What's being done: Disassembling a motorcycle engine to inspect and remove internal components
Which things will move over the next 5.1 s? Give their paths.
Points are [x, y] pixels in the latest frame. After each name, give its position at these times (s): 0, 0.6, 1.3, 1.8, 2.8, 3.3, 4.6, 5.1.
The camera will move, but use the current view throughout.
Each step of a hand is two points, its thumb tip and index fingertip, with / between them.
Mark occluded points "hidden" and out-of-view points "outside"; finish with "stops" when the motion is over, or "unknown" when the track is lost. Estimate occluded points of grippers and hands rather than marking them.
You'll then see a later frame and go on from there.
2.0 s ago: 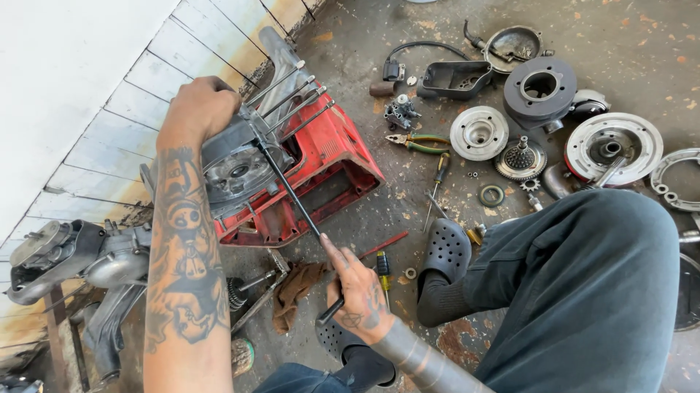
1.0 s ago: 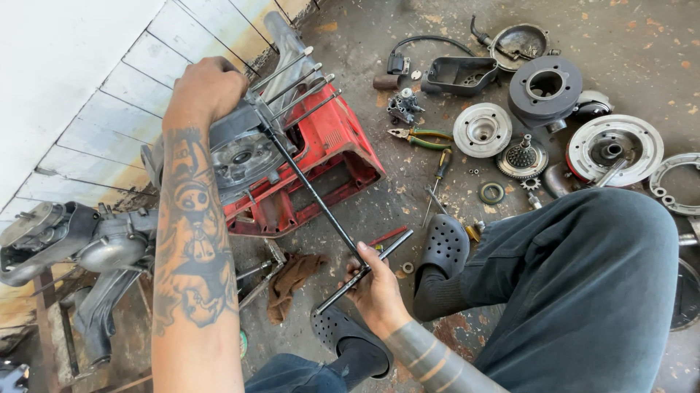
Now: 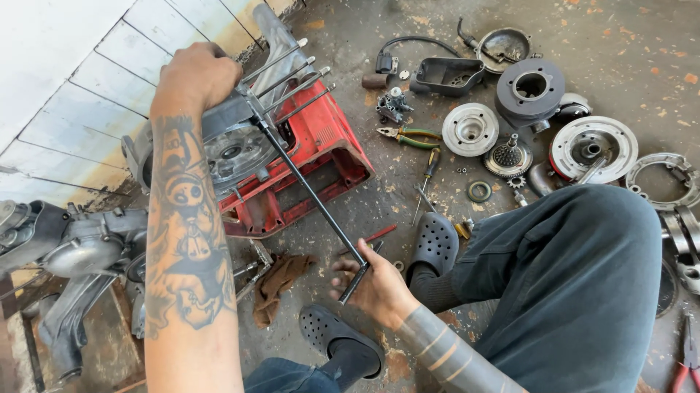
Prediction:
left hand: [229, 77]/[226, 66] [226, 74]/[224, 64] [228, 70]/[220, 52] stops
right hand: [366, 239]/[348, 254] [369, 249]/[338, 252] [375, 242]/[345, 243] [359, 282]/[371, 230] [367, 244]/[343, 246] [355, 264]/[353, 235] [360, 260]/[347, 246] [349, 277]/[368, 238]

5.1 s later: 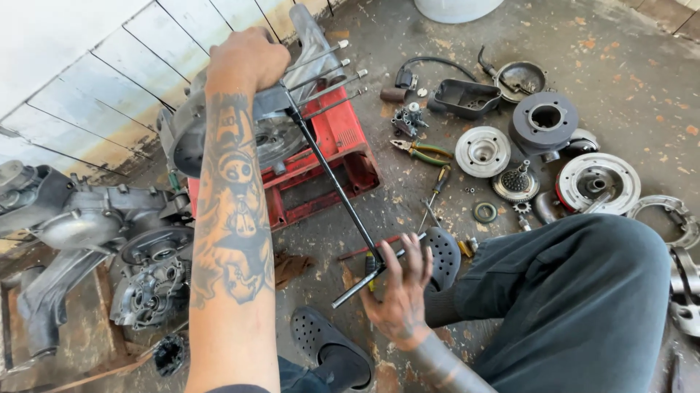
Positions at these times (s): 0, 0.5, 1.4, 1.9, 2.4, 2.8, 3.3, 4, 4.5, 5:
black T-handle socket wrench: [337, 188] [341, 189] [342, 193] [340, 190] [342, 193] [341, 189] [337, 191] [332, 192] [342, 217] [327, 217]
grey engine crankcase with long studs: [267, 122] [269, 123] [268, 123] [265, 119] [268, 122] [264, 121] [264, 119] [265, 119] [247, 121] [247, 121]
left hand: [271, 61]/[266, 50] [274, 58]/[267, 49] [274, 57]/[265, 50] [273, 60]/[265, 42] [274, 59]/[269, 47] [270, 57]/[265, 47] [273, 59]/[267, 48] [272, 61]/[269, 51] [318, 177]/[312, 154] [360, 283]/[367, 303]
right hand: [361, 282]/[387, 244] [397, 248]/[356, 275] [399, 258]/[393, 270] [396, 245]/[359, 256] [389, 256]/[364, 245] [391, 275]/[400, 246] [402, 259]/[394, 254] [363, 263]/[349, 248] [366, 262]/[368, 236] [361, 272]/[372, 222]

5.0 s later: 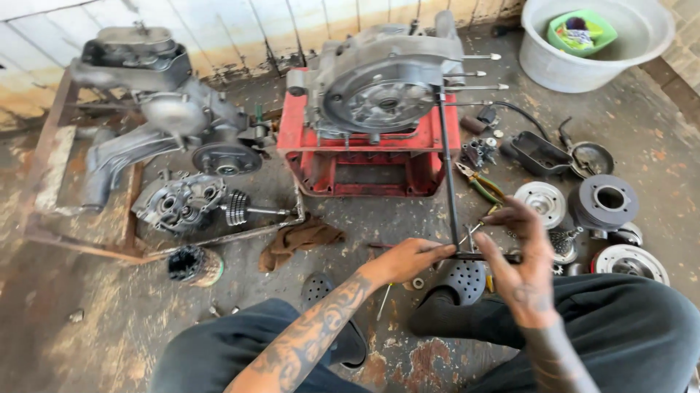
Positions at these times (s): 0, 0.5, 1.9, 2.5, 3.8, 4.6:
black T-handle socket wrench: [450, 180] [430, 182] [415, 185] [357, 233] [315, 186] [303, 180]
left hand: [450, 249]/[436, 272] [448, 248]/[432, 269] [423, 210]/[434, 212] [379, 246]/[382, 249] [294, 116]/[307, 106] [295, 117]/[309, 105]
right hand: [471, 235]/[501, 196] [459, 250]/[445, 219] [445, 235]/[445, 213] [390, 302]/[391, 269] [330, 263]/[339, 235] [326, 254]/[331, 229]

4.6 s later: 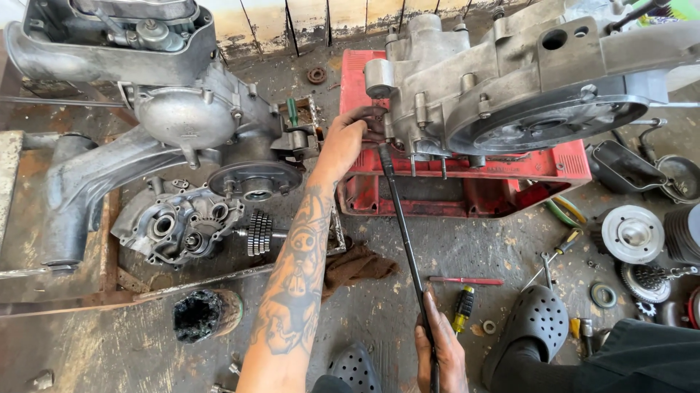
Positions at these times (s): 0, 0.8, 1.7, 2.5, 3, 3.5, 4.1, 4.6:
black T-handle socket wrench: [407, 240] [401, 240] [398, 282] [389, 297] stops
grey engine crankcase with long studs: [520, 85] [520, 85] [520, 85] [520, 85] [543, 79] [524, 84] [519, 71] [514, 62]
left hand: [363, 130]/[384, 114] [362, 133]/[383, 114] [381, 137]/[381, 112] [374, 179]/[379, 157] [438, 182]/[402, 108] [423, 173]/[407, 111] [403, 133]/[407, 68] [389, 117]/[398, 68]
right hand: [421, 331]/[425, 295] [390, 324]/[413, 282] [423, 358]/[431, 322] [391, 374]/[394, 330] [514, 262]/[518, 245] [689, 67]/outside outside outside

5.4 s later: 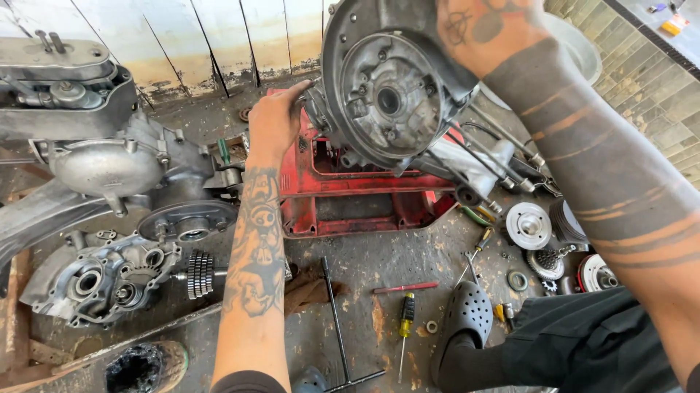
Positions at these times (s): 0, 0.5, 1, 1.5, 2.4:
grey engine crankcase with long studs: [394, 98] [373, 112] [381, 104] [370, 108] [375, 102]
left hand: [299, 103]/[308, 83] [282, 104]/[276, 74] [356, 129]/[327, 88] [381, 154]/[366, 119] [511, 141]/[442, 81]
right hand: [396, 23]/[419, 28] [392, 34]/[412, 29] [408, 26]/outside [502, 31]/outside [442, 137]/[434, 134]

